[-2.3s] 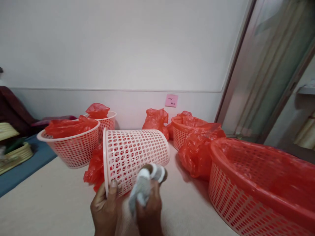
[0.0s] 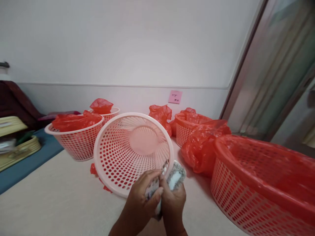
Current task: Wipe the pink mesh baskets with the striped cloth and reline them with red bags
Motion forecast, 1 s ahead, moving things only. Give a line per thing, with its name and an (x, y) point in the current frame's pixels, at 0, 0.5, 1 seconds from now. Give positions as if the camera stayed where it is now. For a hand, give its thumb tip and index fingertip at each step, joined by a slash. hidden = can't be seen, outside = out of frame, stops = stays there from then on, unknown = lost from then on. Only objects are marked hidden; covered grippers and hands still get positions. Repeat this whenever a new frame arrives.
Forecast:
pale pink mesh basket: (134, 152) (142, 149) (146, 152)
striped cloth: (172, 180) (180, 188) (181, 174)
left hand: (159, 189)/(161, 173) (142, 187)/(149, 182) (137, 186)/(131, 175)
right hand: (160, 175)/(164, 173) (165, 180)/(169, 176) (174, 174)/(178, 169)

